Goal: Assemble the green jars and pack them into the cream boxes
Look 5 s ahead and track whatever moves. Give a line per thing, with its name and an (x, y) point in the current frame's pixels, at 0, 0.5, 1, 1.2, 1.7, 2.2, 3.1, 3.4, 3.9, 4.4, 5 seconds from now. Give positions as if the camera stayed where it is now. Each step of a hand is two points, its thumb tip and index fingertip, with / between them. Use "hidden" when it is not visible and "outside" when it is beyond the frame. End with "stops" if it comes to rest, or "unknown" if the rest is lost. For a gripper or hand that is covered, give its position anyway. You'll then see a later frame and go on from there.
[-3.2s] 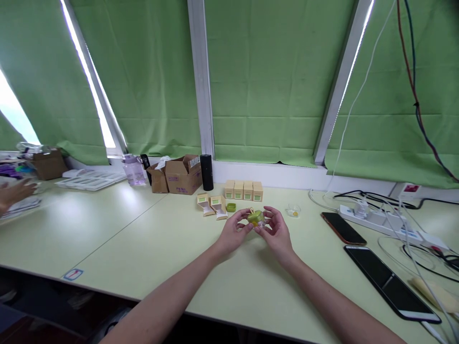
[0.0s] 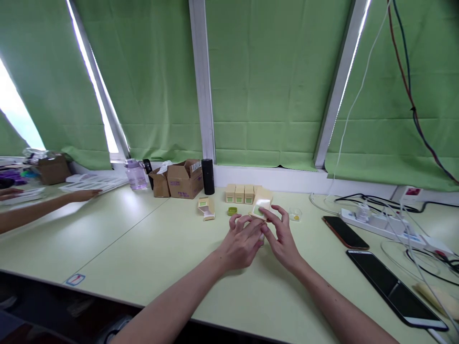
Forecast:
cream box with green label: (261, 205) (260, 215) (255, 214) (252, 212) (253, 220) (256, 222) (245, 209) (250, 213) (255, 215) stops
left hand: (257, 241)/(269, 230) (248, 230)/(250, 225) (248, 220)/(249, 213) (246, 221)/(244, 208) (236, 220)/(243, 217) (241, 226)/(247, 226) (240, 215)/(231, 202) (246, 218)/(236, 208) (247, 224)/(248, 212) (251, 227)/(251, 216) (251, 226)/(252, 217)
right hand: (265, 226)/(262, 210) (266, 226)/(261, 213) (263, 234)/(254, 222) (265, 235)/(262, 218) (270, 229)/(269, 217) (270, 230)/(268, 218) (266, 231)/(264, 216) (263, 234)/(258, 217) stops

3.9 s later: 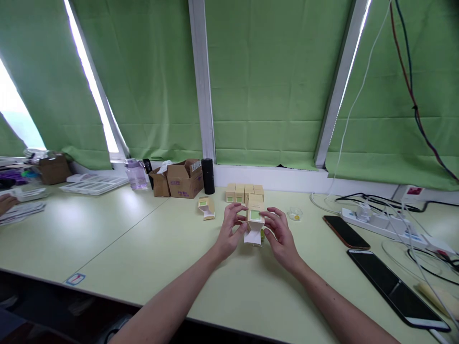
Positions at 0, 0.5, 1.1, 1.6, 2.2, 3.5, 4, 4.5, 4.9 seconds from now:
left hand: (247, 224)/(248, 212) (251, 227)/(251, 216) (251, 226)/(252, 216) (252, 228)/(253, 219) (263, 249)/(256, 209) unknown

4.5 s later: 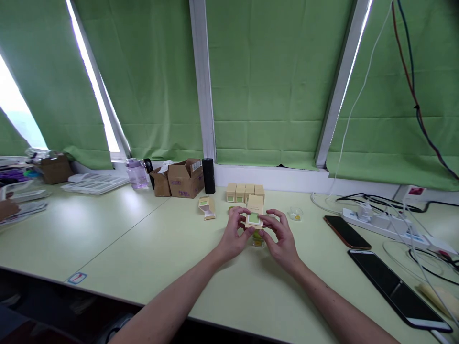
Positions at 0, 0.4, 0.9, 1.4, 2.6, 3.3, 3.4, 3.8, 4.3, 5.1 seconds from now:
green-lidded clear jar: (258, 238) (258, 238) (258, 238) (258, 238) (258, 238) (261, 234) (261, 234) (261, 234) (264, 233) (264, 217)
cream box with green label: (255, 215) (254, 215) (254, 215) (254, 215) (245, 208) (244, 225) (245, 225) (245, 226) (247, 232) (254, 239)
left hand: (254, 227)/(250, 215) (254, 226)/(249, 215) (254, 225)/(249, 216) (252, 224)/(249, 217) (247, 218)/(237, 203) (240, 232)/(239, 216) (241, 229)/(237, 212) (240, 214)/(243, 214) (238, 222)/(243, 211) (242, 231)/(250, 215)
right hand: (262, 230)/(259, 218) (263, 229)/(259, 218) (263, 229)/(259, 219) (264, 228)/(259, 219) (259, 242)/(249, 224) (265, 239)/(262, 229) (265, 239)/(262, 229) (265, 239)/(263, 229) (268, 238)/(265, 227) (268, 223)/(273, 207)

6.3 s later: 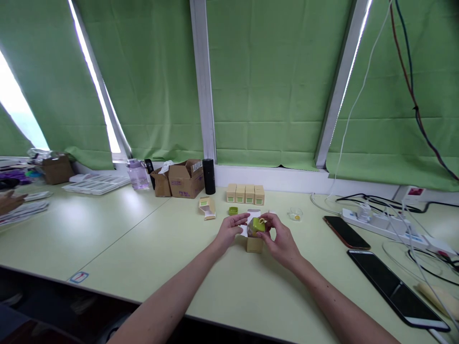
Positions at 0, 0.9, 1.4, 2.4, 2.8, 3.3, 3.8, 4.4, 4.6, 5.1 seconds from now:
left hand: (242, 233)/(250, 216) (242, 233)/(250, 216) (243, 233)/(250, 216) (242, 228)/(249, 216) (251, 227)/(249, 218) stops
right hand: (261, 232)/(261, 220) (259, 228)/(256, 231) (256, 229)/(253, 232) (272, 219)/(271, 221) (266, 225)/(268, 222) (267, 229)/(267, 223) (264, 226)/(265, 224) (258, 228)/(262, 225) stops

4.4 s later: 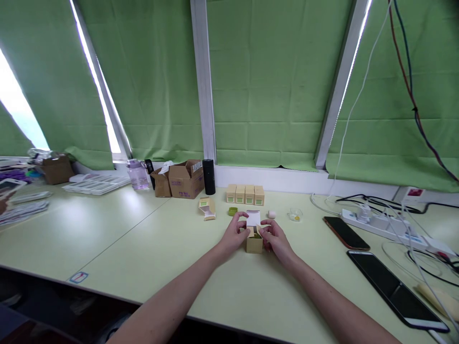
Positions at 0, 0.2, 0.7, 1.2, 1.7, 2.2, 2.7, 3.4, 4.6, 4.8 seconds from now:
left hand: (253, 230)/(248, 219) (254, 231)/(248, 219) (253, 231)/(248, 220) (252, 230)/(251, 229) (247, 230)/(249, 230) (247, 233)/(248, 236) (247, 236)/(248, 238) (247, 239)/(247, 242) (238, 229)/(245, 233) (236, 228)/(242, 232)
right hand: (258, 228)/(262, 226) (258, 229)/(261, 226) (257, 230)/(260, 225) (263, 227)/(262, 224) (262, 232)/(261, 234) (264, 234)/(261, 237) (265, 236)/(262, 240) (266, 240)/(261, 244) (272, 234)/(269, 224) (276, 233)/(273, 228)

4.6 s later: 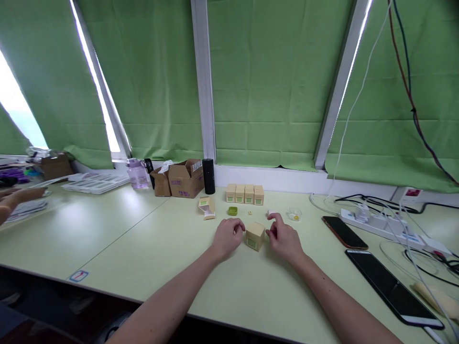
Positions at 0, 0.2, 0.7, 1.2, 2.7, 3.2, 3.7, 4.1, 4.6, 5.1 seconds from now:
cream box with green label: (255, 236) (256, 236) (256, 236) (267, 206) (267, 194) stops
green jar lid: (232, 210) (232, 210) (232, 210) (232, 210) (232, 210) (232, 210) (232, 210) (235, 212) (253, 227) (252, 225)
left hand: (238, 229)/(245, 232) (236, 227)/(242, 231) (237, 232)/(240, 234) (238, 231)/(241, 234) (240, 234)/(243, 237) (240, 232)/(243, 235) (230, 217)/(228, 203) (234, 217)/(235, 209) (249, 231)/(254, 220) (246, 233)/(250, 217)
right hand: (272, 233)/(268, 224) (275, 233)/(272, 227) (270, 246)/(264, 226) (273, 210)/(267, 198) (273, 206)/(269, 201) (261, 232)/(256, 230) (258, 239)/(254, 238) (259, 239)/(253, 234) (259, 235)/(257, 220) (260, 234)/(259, 219)

